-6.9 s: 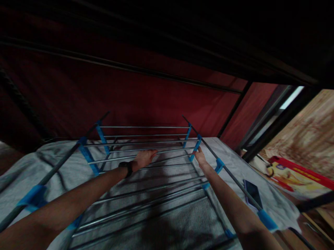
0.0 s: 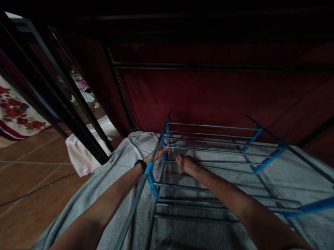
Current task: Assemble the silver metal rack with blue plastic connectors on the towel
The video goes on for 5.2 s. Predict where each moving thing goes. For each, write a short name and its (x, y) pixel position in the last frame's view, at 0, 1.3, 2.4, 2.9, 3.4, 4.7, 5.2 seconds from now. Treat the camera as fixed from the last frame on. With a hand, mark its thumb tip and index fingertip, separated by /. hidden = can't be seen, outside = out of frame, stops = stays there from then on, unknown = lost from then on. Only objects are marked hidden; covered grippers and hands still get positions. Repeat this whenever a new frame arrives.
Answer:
silver metal rack with blue connectors: (211, 177) (212, 178) (211, 179) (211, 179) (207, 178) (202, 174) (207, 179)
left hand: (170, 146)/(168, 150) (168, 148)/(168, 150) (167, 158)/(167, 155) unknown
right hand: (181, 163)/(177, 163) (167, 157)/(166, 156) (167, 159)/(166, 158) (168, 158)/(167, 158) (177, 161)/(172, 157) (260, 158)/(264, 157) (237, 171)/(238, 167)

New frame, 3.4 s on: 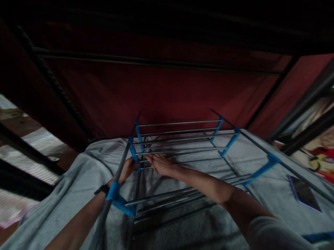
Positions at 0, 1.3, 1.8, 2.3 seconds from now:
right hand: (153, 166)/(148, 163) (224, 145)/(226, 143) (209, 160)/(209, 157) (211, 160)/(206, 158)

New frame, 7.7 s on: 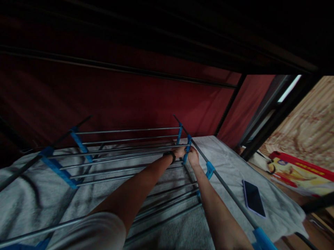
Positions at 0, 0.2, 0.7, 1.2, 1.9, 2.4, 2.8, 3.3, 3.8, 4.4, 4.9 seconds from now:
right hand: (188, 152)/(184, 149) (188, 153)/(184, 149) (188, 155)/(184, 149) (186, 152)/(184, 146) (186, 147)/(185, 145) (188, 146)/(185, 143) (188, 146)/(186, 142) (187, 146)/(185, 143) (188, 146)/(186, 143) (187, 146)/(185, 142) (186, 145)/(185, 143)

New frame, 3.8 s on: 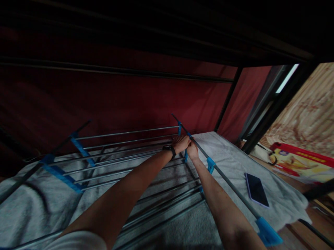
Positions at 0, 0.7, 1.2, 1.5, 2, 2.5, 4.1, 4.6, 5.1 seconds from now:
silver metal rack with blue connectors: (138, 178) (136, 178) (136, 179) (135, 179) (135, 180) (136, 180) (140, 194) (137, 195) (138, 196)
silver metal rod: (136, 165) (136, 165) (136, 165) (136, 165) (136, 165) (136, 165) (129, 176) stops
left hand: (190, 141)/(189, 143) (187, 143)/(187, 144) (185, 143)/(185, 144) (185, 144)/(184, 144) (186, 143)/(184, 145) (185, 146)/(186, 142) unknown
right hand: (189, 144)/(186, 140) (188, 143)/(186, 139) (186, 142)/(185, 140) (186, 143)/(185, 140) (186, 144)/(185, 142) (187, 146)/(186, 142) (127, 178)/(127, 178) (119, 176)/(120, 176) (118, 174)/(119, 175)

